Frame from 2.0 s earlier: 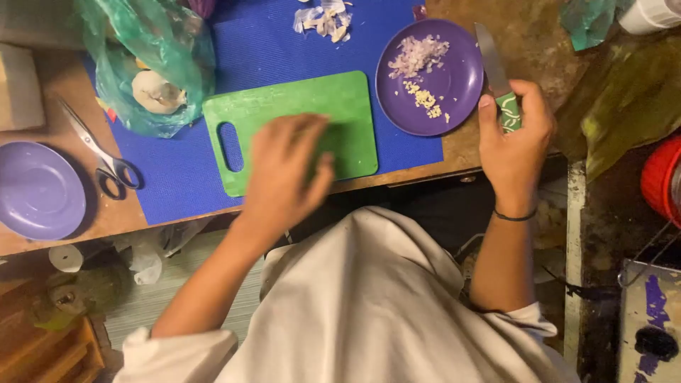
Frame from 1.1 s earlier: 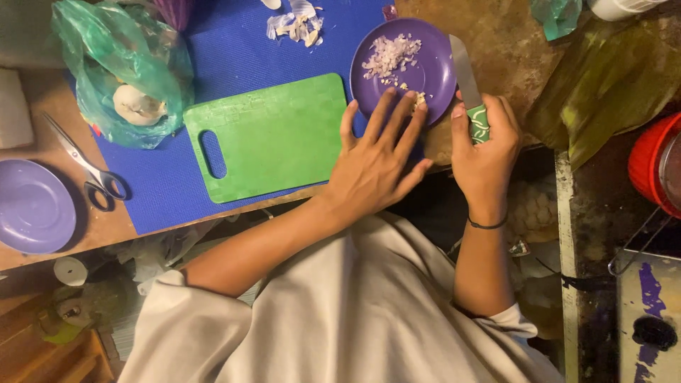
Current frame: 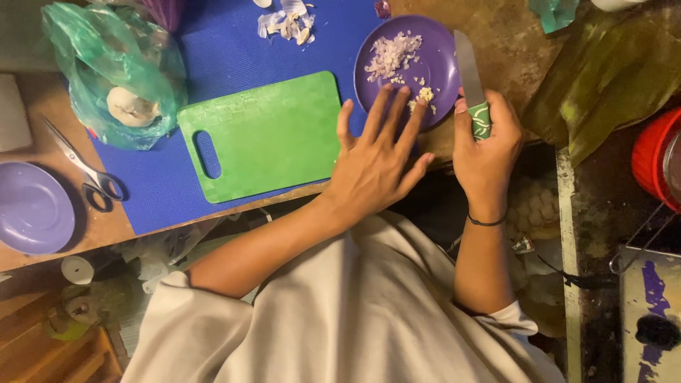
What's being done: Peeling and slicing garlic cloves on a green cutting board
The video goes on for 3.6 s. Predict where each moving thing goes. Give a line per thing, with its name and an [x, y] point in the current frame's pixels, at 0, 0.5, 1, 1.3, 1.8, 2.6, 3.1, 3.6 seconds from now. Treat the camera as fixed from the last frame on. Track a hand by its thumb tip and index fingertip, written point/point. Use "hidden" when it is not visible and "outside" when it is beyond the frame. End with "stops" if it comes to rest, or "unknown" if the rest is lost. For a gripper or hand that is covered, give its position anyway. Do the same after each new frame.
small knife with green patterned handle: [471, 87] [471, 89] [473, 99] [471, 103] [470, 114] [445, 118] [449, 119] [473, 79]
pile of minced garlic: [424, 97] [431, 89] [422, 92] [426, 89] [432, 91] [432, 85] [429, 88] [426, 92]
left hand: [432, 155]/[422, 100] [454, 142]/[449, 86] [427, 136]/[437, 71] [435, 128]/[449, 70] [420, 115]/[423, 85] [417, 121]/[425, 72] [428, 135]/[437, 94] [327, 169]/[327, 117]
right hand: [464, 103]/[462, 95] [462, 108]/[464, 94] [472, 119]/[460, 126] [472, 124]/[459, 125] [474, 132]/[479, 115] [451, 130]/[451, 110] [452, 128]/[451, 108] [488, 99]/[476, 88]

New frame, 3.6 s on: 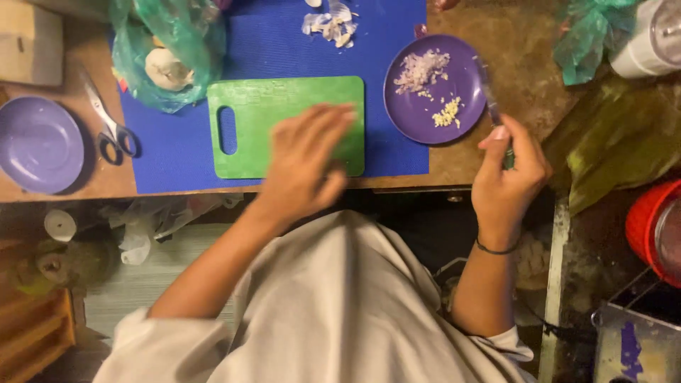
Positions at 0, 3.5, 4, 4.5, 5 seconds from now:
left hand: [339, 165]/[351, 114] [336, 211]/[331, 208] [338, 201]/[335, 206] [358, 234]/[357, 207] [377, 228]/[394, 206]

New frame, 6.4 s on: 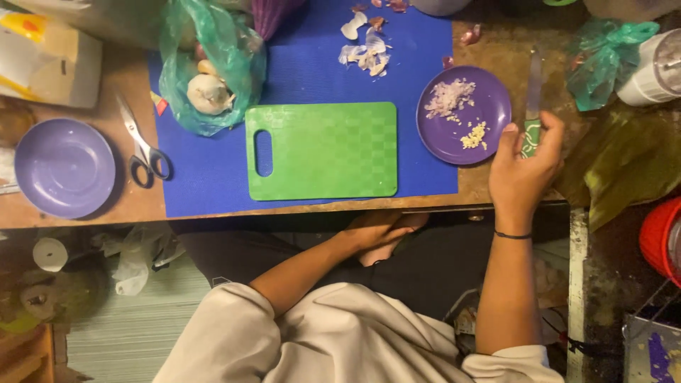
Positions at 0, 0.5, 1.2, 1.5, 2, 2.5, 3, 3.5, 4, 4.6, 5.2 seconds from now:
left hand: [411, 233]/[413, 203] [404, 235]/[410, 215] [377, 245]/[406, 232] [377, 241]/[405, 230] [393, 231]/[419, 227] [380, 240]/[409, 234] [379, 250]/[411, 231] [394, 240]/[408, 218] [383, 240]/[412, 234] [411, 233]/[406, 221] [398, 240]/[412, 230]

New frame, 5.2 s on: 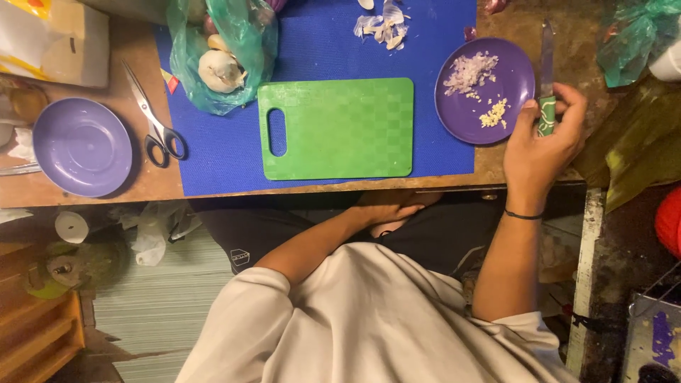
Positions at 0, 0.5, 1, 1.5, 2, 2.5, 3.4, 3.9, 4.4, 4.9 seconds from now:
small knife with green patterned handle: [547, 82] [545, 81] [562, 75] [576, 84] [385, 93] [380, 106] [381, 105] [402, 101] [414, 64] [386, 42]
garlic clove: hidden hidden hidden hidden hidden hidden [167, 47] [356, 51] [347, 47] [353, 23]
left hand: [406, 215]/[420, 205] [411, 212]/[414, 202] [379, 215]/[413, 212] [405, 211]/[409, 183] [244, 127]/[242, 112] [220, 64]/[209, 39] [171, 52]/[170, 39] [351, 51]/[363, 39] [343, 53]/[353, 41] [349, 28]/[355, 15]
right hand: [535, 105]/[550, 90] [533, 106]/[551, 90] [538, 100]/[562, 84] [545, 104]/[568, 96] [377, 107]/[384, 124] [378, 118]/[382, 129] [383, 118]/[386, 125] [411, 113]/[393, 86] [418, 88]/[410, 71] [382, 55]/[389, 35]

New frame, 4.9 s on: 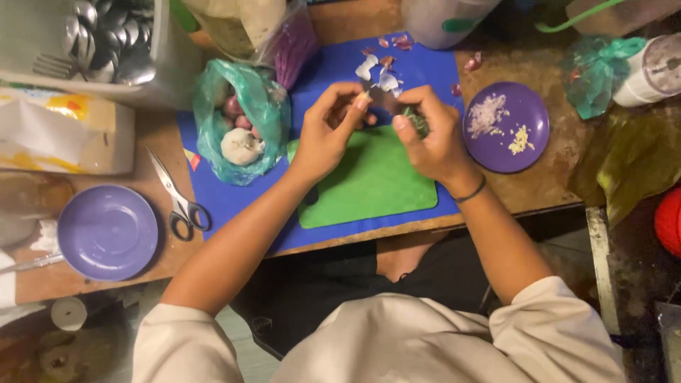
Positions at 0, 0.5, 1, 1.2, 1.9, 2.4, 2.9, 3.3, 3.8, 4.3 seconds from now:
small knife with green patterned handle: [398, 109] [367, 111] [380, 100] [382, 102] [372, 106] [372, 109] [371, 108] [370, 106] stops
left hand: [364, 101]/[367, 90] [361, 116]/[362, 92] [371, 108]/[370, 87] [374, 105]/[373, 83] [364, 108]/[372, 97] [366, 112]/[373, 114] [362, 108]/[368, 104] [361, 109]/[365, 100] stops
right hand: [397, 120]/[399, 103] [367, 119]/[365, 83] [378, 105]/[374, 81] [379, 106]/[376, 84] [372, 112]/[367, 89] [373, 115]/[366, 94] [371, 116]/[366, 93] [370, 113]/[364, 89] [372, 108]/[367, 84] [378, 109]/[372, 87]

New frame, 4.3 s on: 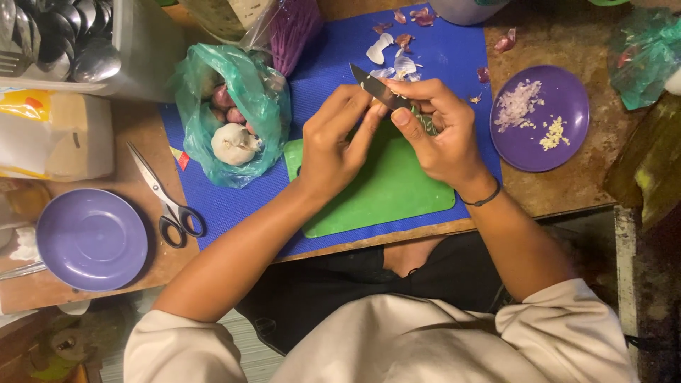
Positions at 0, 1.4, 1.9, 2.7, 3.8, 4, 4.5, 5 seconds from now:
small knife with green patterned handle: [392, 98] [391, 97] [387, 100] [403, 66] [394, 102] [390, 98] [395, 91] [400, 93]
garlic clove: hidden [372, 98] [369, 97] [372, 94] [378, 82] [378, 82] [367, 82] [370, 85]
left hand: [383, 104]/[385, 94] [377, 102]/[385, 73] [374, 106]/[387, 88] [374, 98]/[383, 72] [372, 100]/[371, 78] [372, 100]/[370, 70] [371, 100]/[365, 74] [368, 98]/[370, 72]
right hand: [398, 109]/[392, 81] [396, 110]/[392, 89] [396, 113]/[391, 95] [414, 89]/[410, 68] [390, 115]/[394, 65] [388, 114]/[389, 72] [393, 105]/[392, 71] [399, 107]/[403, 70]

